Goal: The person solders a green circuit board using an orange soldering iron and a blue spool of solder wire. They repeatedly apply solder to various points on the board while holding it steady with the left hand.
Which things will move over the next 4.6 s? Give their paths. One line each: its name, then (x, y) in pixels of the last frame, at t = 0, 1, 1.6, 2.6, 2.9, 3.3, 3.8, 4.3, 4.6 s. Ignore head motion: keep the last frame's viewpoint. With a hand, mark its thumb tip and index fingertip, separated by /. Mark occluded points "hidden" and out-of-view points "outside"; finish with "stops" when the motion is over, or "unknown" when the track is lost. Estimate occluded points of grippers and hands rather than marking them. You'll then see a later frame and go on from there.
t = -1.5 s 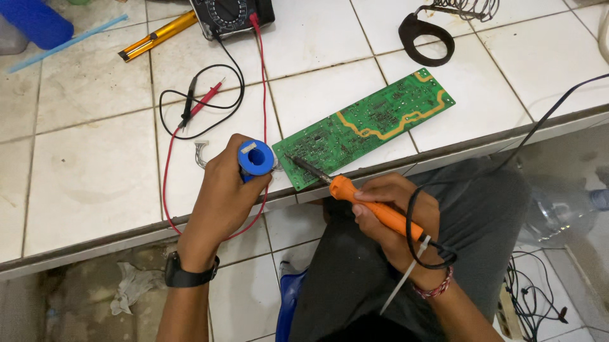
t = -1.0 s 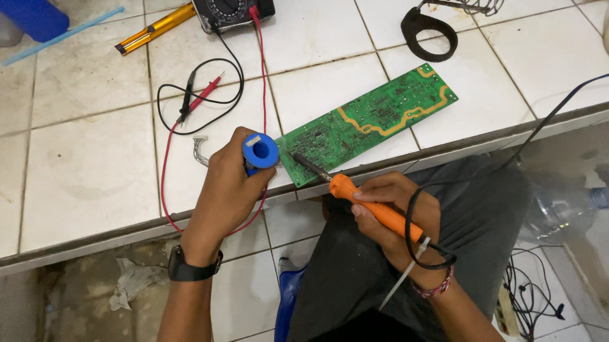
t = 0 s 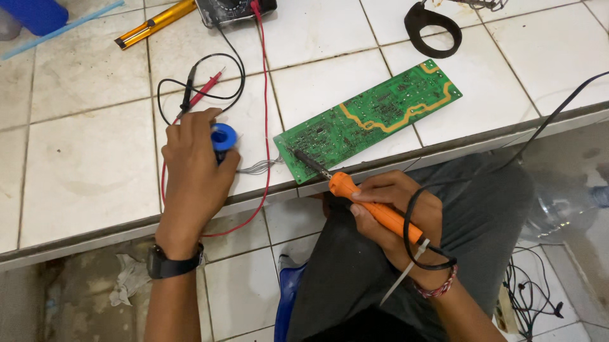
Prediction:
orange soldering iron: (354, 192) (355, 194) (353, 198) (362, 202) (361, 197) (362, 197) (358, 198) stops
blue spool of solder wire: (222, 140) (217, 125) stops
left hand: (231, 158)/(220, 116) (307, 190)/(267, 124) (307, 192)/(268, 124) (305, 192)/(268, 123) (303, 191)/(273, 124) (303, 189)/(278, 126) stops
right hand: (351, 206)/(353, 193) (354, 208)/(355, 199) (354, 213)/(354, 205) (361, 213)/(365, 211) (370, 212)/(368, 202) (367, 208)/(368, 203) (399, 250)/(371, 206) (363, 212)/(366, 204) (361, 215)/(363, 208)

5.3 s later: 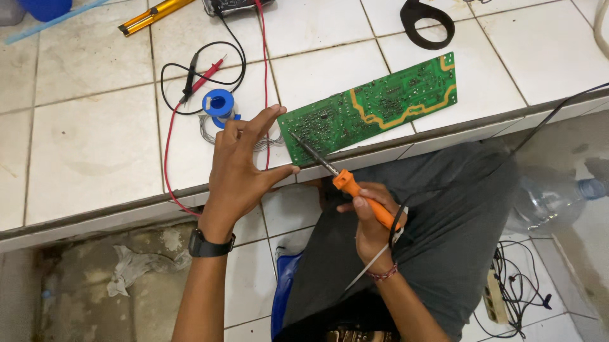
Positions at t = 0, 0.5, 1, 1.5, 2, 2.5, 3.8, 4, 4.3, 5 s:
right hand: (358, 199)/(359, 193) (360, 198)/(361, 192) (352, 202)/(352, 196) (357, 203)/(353, 194) (377, 233)/(353, 200) (382, 249)/(354, 204) (381, 243)/(355, 209) (372, 234)/(355, 208) (389, 258)/(356, 209) (399, 249)/(367, 204)

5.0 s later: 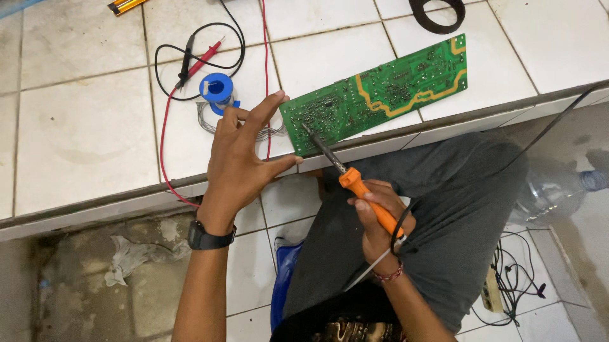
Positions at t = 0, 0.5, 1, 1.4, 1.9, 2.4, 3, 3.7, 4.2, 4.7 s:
orange soldering iron: (358, 186) (351, 187) (350, 193) (345, 194) (341, 196) (345, 194) (355, 189) (355, 188) stops
right hand: (400, 241)/(367, 195) (365, 211)/(358, 196) (349, 211)/(352, 208) (344, 212)/(345, 210) (337, 215)/(339, 211) (343, 212)/(345, 210) (355, 203)/(360, 199) (355, 202)/(360, 200) stops

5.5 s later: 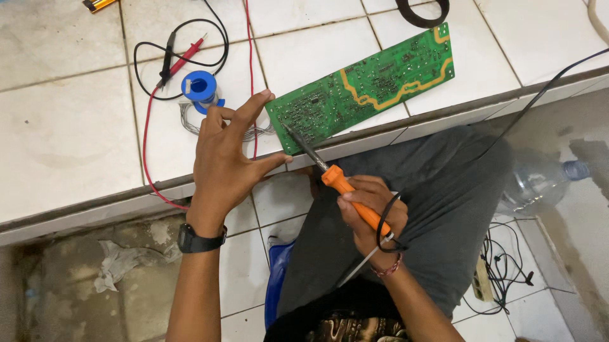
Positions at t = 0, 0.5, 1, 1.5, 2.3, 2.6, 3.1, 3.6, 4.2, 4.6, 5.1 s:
orange soldering iron: (341, 184) (339, 179) (332, 185) (323, 193) (319, 192) (320, 194) (324, 197) (322, 200) (330, 196) (329, 197) (338, 183)
right hand: (341, 199)/(345, 196) (340, 192)/(344, 189) (332, 202)/(334, 199) (319, 213)/(320, 210) (315, 211)/(317, 208) (317, 214)/(317, 211) (322, 213)/(321, 213) (320, 214)/(318, 216) (327, 217)/(328, 212) (327, 216)/(329, 212) (339, 198)/(343, 191)

